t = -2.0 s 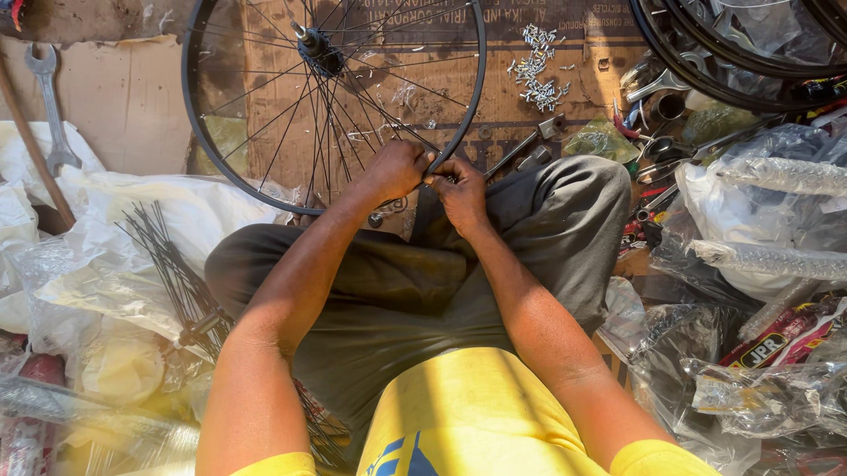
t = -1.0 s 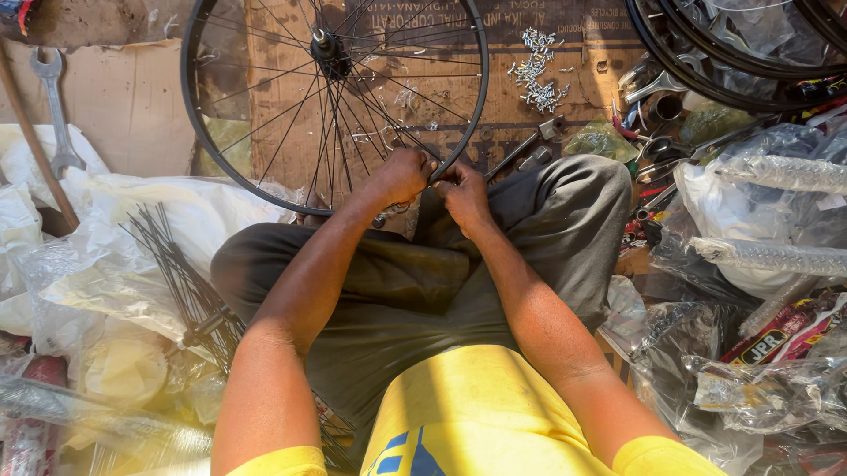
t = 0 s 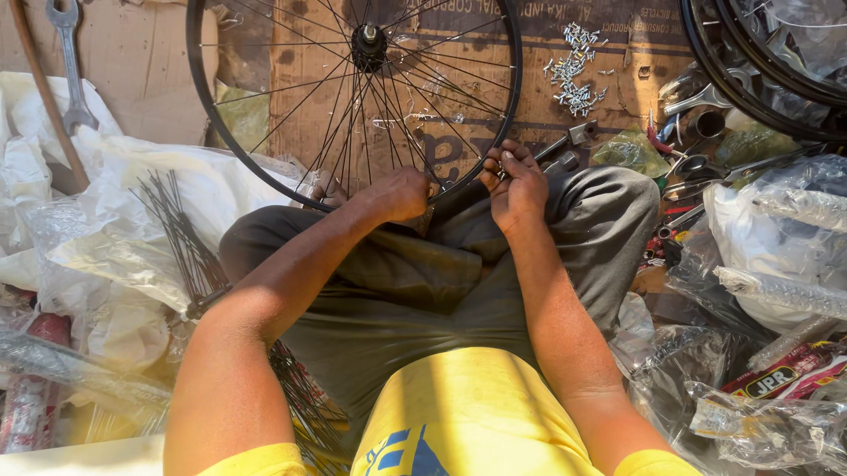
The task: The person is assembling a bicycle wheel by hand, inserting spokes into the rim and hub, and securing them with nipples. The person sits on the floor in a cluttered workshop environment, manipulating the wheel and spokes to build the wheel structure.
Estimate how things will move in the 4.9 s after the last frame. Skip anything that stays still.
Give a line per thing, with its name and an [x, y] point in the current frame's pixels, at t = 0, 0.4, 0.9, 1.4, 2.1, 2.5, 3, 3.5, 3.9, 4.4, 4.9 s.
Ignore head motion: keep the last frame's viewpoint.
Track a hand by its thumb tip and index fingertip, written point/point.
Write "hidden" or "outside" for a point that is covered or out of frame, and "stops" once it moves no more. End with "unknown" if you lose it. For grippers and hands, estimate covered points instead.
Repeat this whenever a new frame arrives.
left hand: [417, 195]/[417, 195] [426, 189]/[412, 192] [419, 194]/[414, 195] [412, 182]/[421, 162] [443, 175]/[439, 169] [454, 162]/[449, 167] [454, 161]/[449, 169] [454, 157]/[452, 164] [458, 157]/[455, 162] [459, 151]/[447, 165] [461, 156]/[456, 163]
right hand: [507, 153]/[506, 144] [510, 146]/[509, 140] [491, 160]/[491, 156] [457, 187]/[462, 182] [452, 185]/[457, 180] [455, 186]/[461, 180] [456, 182]/[464, 179] [459, 177]/[460, 173] [462, 173]/[462, 168] stops

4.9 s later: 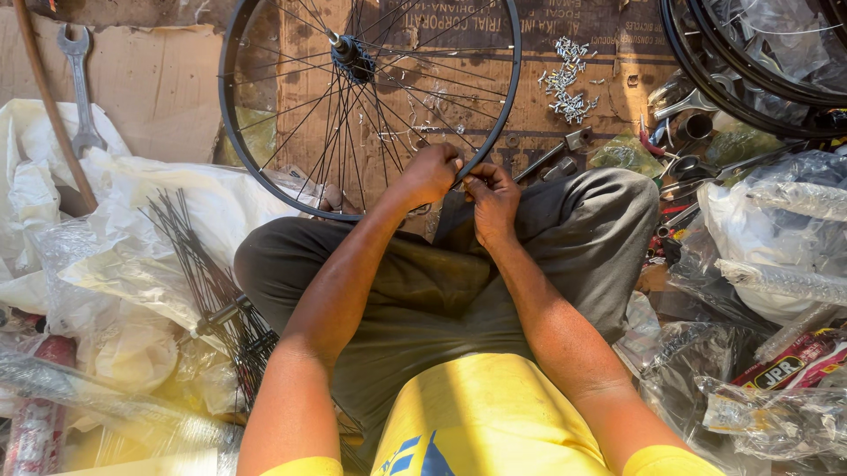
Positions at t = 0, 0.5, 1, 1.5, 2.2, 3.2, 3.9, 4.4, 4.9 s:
black spoked bicycle wheel: [363, 66] [363, 65] [360, 65] [368, 73] [348, 62] [348, 47] [347, 50] [357, 59] [365, 60]
left hand: [465, 159]/[460, 166] [466, 160]/[458, 169] [347, 89]/[343, 73] [381, 102]/[381, 101] [412, 98]/[415, 102] [347, 110]/[331, 107] [394, 107]/[393, 108] [416, 133]/[400, 124] [438, 176]/[431, 164]
right hand: [468, 176]/[470, 171] [470, 179]/[476, 174] [502, 138]/[511, 133] [518, 121]/[509, 120] [492, 91]/[485, 107] [480, 77]/[477, 86] [393, 98]/[399, 106] [447, 138]/[447, 137] [485, 158]/[486, 151]

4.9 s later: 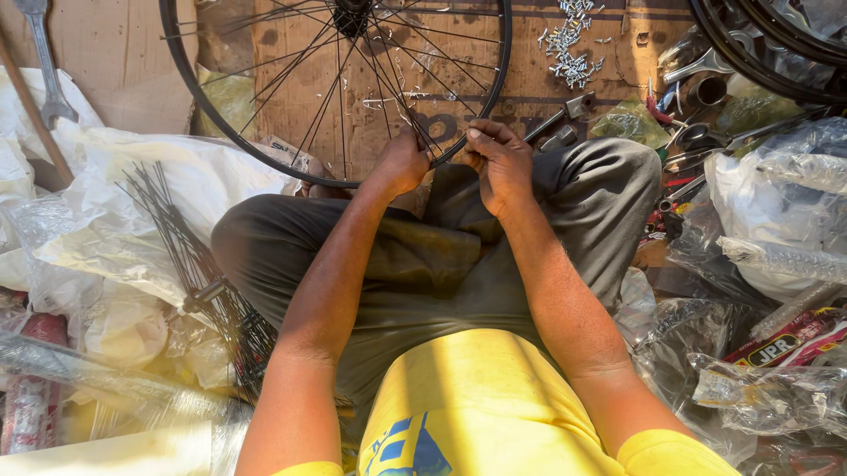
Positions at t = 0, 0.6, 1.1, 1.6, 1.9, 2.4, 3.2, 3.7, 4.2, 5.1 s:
left hand: [426, 151]/[418, 137] [438, 112]/[428, 110] [438, 113]/[426, 110] [436, 113]/[424, 107] [446, 120]/[430, 131] [441, 125]/[438, 127] [446, 127]/[434, 138] [439, 132]/[430, 149] [431, 137]/[424, 116] [450, 116]/[445, 129]
right hand: [474, 131]/[476, 124] [448, 146]/[452, 142] [439, 142]/[449, 140] [441, 141]/[454, 133] [446, 144]/[457, 134] [447, 143]/[457, 132] [516, 119]/[510, 111] [518, 99]/[513, 95] [506, 109]/[505, 101] [467, 140]/[463, 130]

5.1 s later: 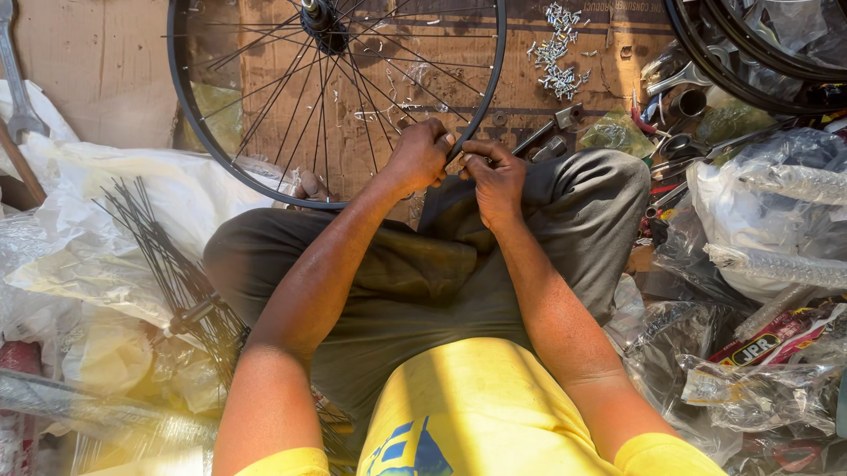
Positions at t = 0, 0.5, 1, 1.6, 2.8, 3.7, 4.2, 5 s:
black spoked bicycle wheel: [333, 40] [336, 36] [341, 37] [339, 34] [341, 37] [342, 38] [343, 15] outside
left hand: [452, 133]/[447, 145] [454, 133]/[448, 143] [455, 133]/[450, 144] [454, 132]/[451, 142] [458, 134]/[449, 147] [461, 129]/[454, 146] [410, 87]/[410, 73] [323, 32]/[323, 32]
right hand: [469, 156]/[465, 147] [454, 167]/[452, 160] [458, 157]/[463, 154] [461, 152]/[474, 142] [464, 150]/[464, 144] [466, 145]/[467, 140] [502, 74]/[510, 60] [365, 45]/[372, 36]

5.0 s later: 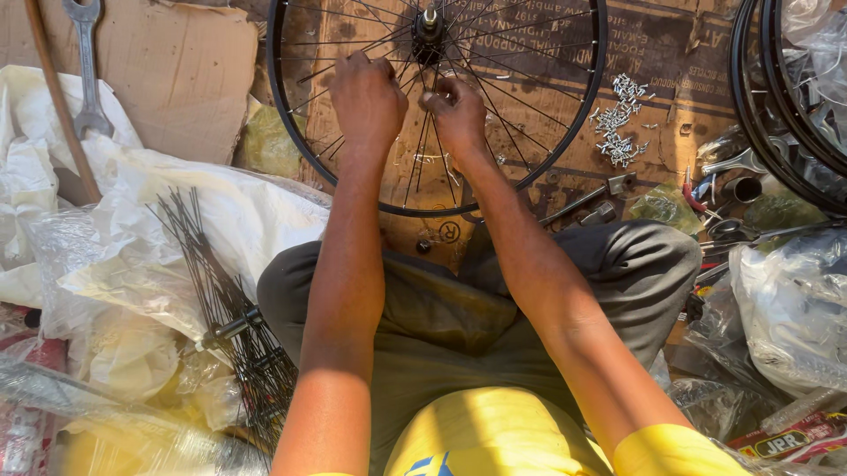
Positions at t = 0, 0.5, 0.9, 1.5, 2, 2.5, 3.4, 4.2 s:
black spoked bicycle wheel: [433, 49] [431, 55] [437, 58] [454, 84] [443, 82] [422, 88] [427, 81] [425, 81]
left hand: [392, 80]/[390, 79] [445, 123]/[432, 119] [449, 204]/[446, 188] [521, 200]/[509, 199] [509, 182]/[495, 181] [505, 175]/[491, 168] [508, 173]/[494, 166] [512, 186]/[497, 187]
right hand: [427, 92]/[435, 84] [449, 179]/[449, 175] [535, 192]/[530, 187] [557, 223]/[564, 221] [527, 204]/[528, 203] [514, 217]/[519, 215] [512, 213]/[519, 214] [511, 208]/[522, 200]

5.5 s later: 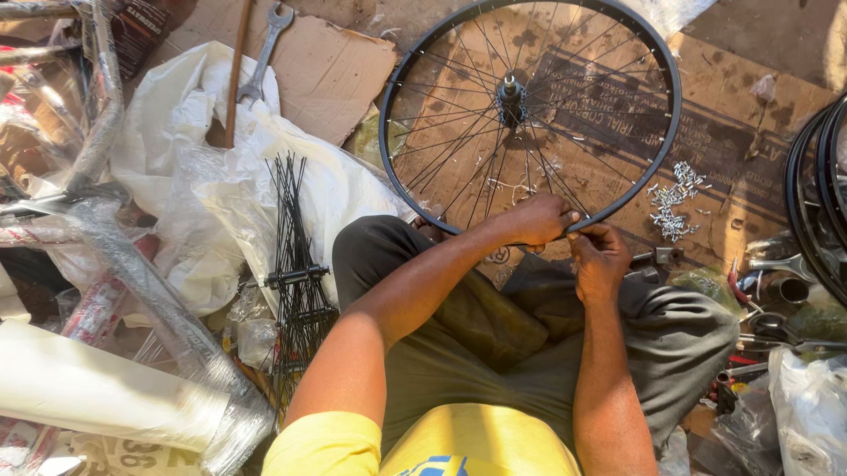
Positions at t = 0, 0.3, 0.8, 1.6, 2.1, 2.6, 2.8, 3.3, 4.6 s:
left hand: [579, 216]/[565, 228] [579, 215]/[562, 227] [567, 227]/[561, 232] [590, 202]/[588, 198] [583, 213]/[573, 219] [582, 205]/[573, 214] [583, 207]/[576, 216] [586, 214]/[577, 224] [578, 218]/[575, 221]
right hand: [575, 233]/[581, 230] [622, 240]/[616, 232] [621, 225]/[624, 219] [612, 219]/[616, 219] [593, 231]/[597, 230] [582, 228]/[588, 222] stops

